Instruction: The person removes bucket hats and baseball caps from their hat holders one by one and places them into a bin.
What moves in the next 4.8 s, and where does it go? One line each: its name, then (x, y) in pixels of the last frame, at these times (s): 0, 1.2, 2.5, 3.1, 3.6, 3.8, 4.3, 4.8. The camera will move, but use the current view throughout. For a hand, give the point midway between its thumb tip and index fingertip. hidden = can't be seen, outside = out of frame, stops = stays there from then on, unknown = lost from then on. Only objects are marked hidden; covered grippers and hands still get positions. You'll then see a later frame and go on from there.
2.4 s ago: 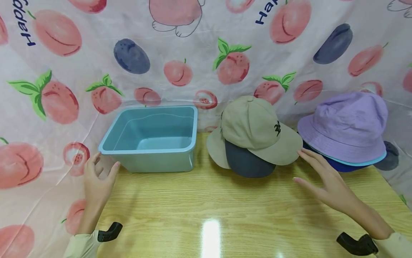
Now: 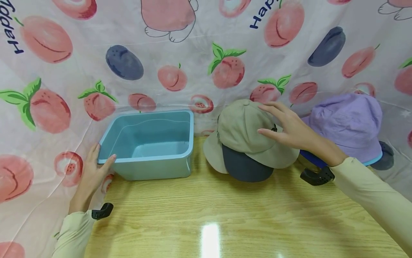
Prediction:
khaki baseball cap with black emblem: (252, 132) (251, 132) (255, 125) (258, 112) (253, 104) (248, 102) (231, 97) (210, 97)
right hand: (259, 119) (240, 114) (253, 97) (260, 84) (253, 74) (248, 70) (228, 65) (203, 64)

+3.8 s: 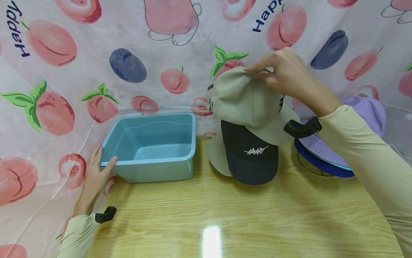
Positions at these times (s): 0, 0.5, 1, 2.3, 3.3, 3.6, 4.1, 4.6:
khaki baseball cap with black emblem: (251, 104) (234, 99) (213, 99) (155, 111) (139, 129) (143, 134) (147, 142) (149, 145)
right hand: (251, 73) (231, 67) (206, 67) (144, 82) (129, 104) (136, 110) (144, 122) (151, 130)

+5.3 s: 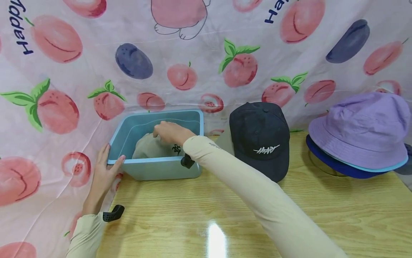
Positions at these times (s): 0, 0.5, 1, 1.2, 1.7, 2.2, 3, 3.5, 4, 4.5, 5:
black baseball cap with white lettering: (261, 138) (261, 138) (261, 138) (261, 138) (261, 138) (261, 138) (261, 138) (268, 148) stops
right hand: (159, 138) (161, 139) (174, 129) (182, 122) (207, 108) (229, 107) (246, 115) (255, 117) (262, 111) (255, 115) (259, 112)

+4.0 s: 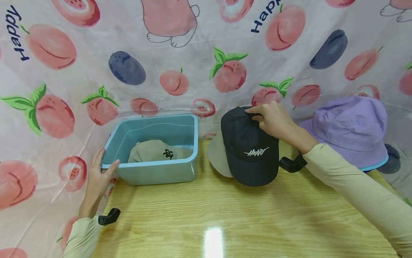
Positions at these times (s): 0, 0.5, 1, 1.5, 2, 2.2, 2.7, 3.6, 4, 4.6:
black baseball cap with white lettering: (250, 145) (248, 146) (249, 145) (249, 141) (250, 133) (250, 132) (251, 129) (251, 120) (241, 114) (213, 106)
right hand: (251, 114) (244, 118) (248, 115) (249, 110) (250, 102) (251, 101) (253, 98) (257, 82) (250, 74) (223, 64)

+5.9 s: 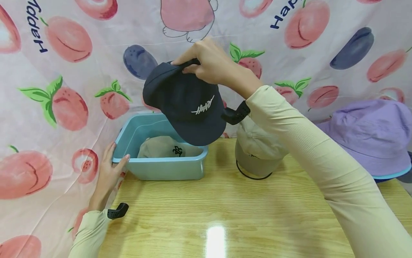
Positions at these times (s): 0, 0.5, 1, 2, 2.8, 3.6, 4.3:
black baseball cap with white lettering: (187, 102) (178, 110) (171, 116) (167, 134) (164, 146) stops
right hand: (179, 66) (165, 81) (158, 86) (156, 109) (155, 134) (168, 132) (189, 117)

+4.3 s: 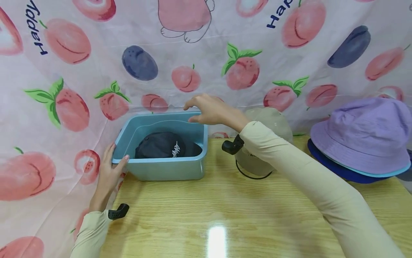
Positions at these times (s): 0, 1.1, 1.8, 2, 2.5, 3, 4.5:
beige baseball cap with dark lettering: (267, 129) (267, 129) (267, 129) (265, 141) (266, 144) (262, 143) (256, 142)
right hand: (187, 117) (216, 121) (237, 136) (243, 139) (247, 133) (244, 134) (246, 119)

